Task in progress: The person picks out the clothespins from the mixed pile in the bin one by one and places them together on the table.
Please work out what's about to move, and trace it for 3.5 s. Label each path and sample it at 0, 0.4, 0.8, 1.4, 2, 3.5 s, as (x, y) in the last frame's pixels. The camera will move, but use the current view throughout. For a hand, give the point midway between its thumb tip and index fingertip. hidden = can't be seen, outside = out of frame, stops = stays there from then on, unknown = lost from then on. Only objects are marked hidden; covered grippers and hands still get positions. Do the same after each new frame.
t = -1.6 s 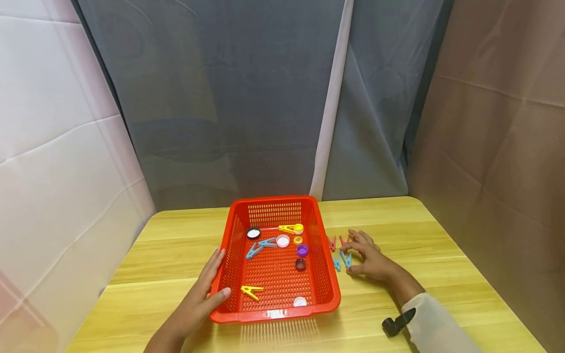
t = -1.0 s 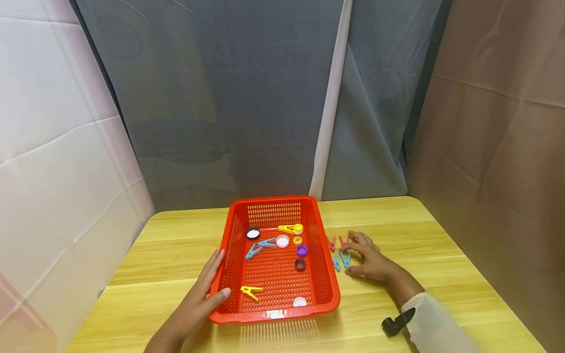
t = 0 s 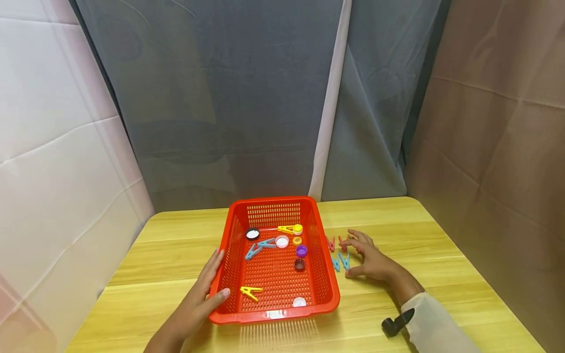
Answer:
right hand: (329, 259) (331, 252) (329, 238) (329, 204) (305, 183) (252, 208)

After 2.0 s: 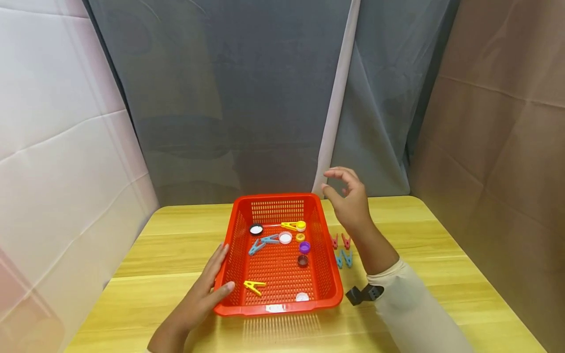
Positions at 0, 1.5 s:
right hand: (310, 180) (256, 204)

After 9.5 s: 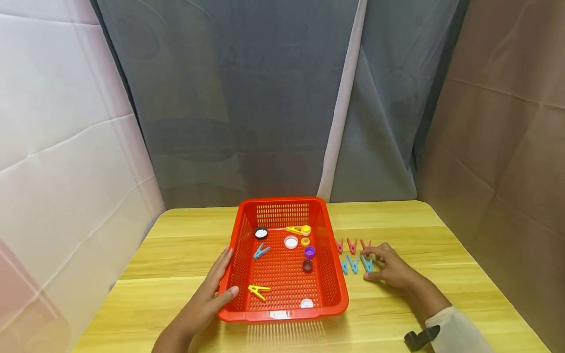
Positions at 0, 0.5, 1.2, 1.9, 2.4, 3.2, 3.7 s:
right hand: (348, 264) (348, 264) (349, 265) (350, 263) (348, 251) (324, 219) (309, 192)

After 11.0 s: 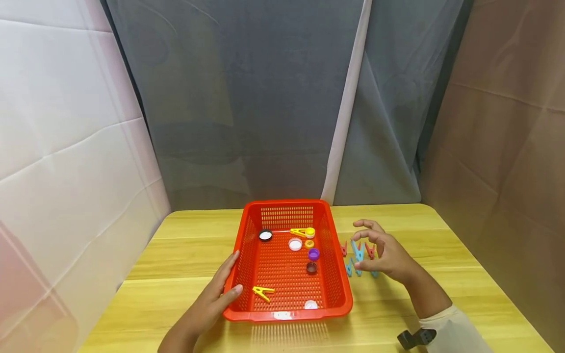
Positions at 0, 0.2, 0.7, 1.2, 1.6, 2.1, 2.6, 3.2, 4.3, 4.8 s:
blue clothespin: hidden (360, 261) (357, 273) (354, 284) (354, 285) (354, 289) stops

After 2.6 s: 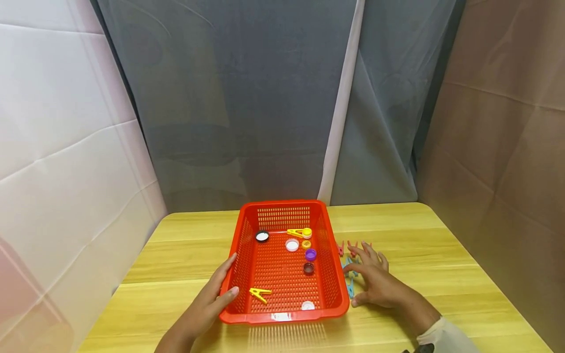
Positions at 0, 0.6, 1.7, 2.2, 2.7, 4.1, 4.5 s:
right hand: (332, 288) (339, 269) (300, 252) (266, 269) (245, 288) (252, 292) (252, 291)

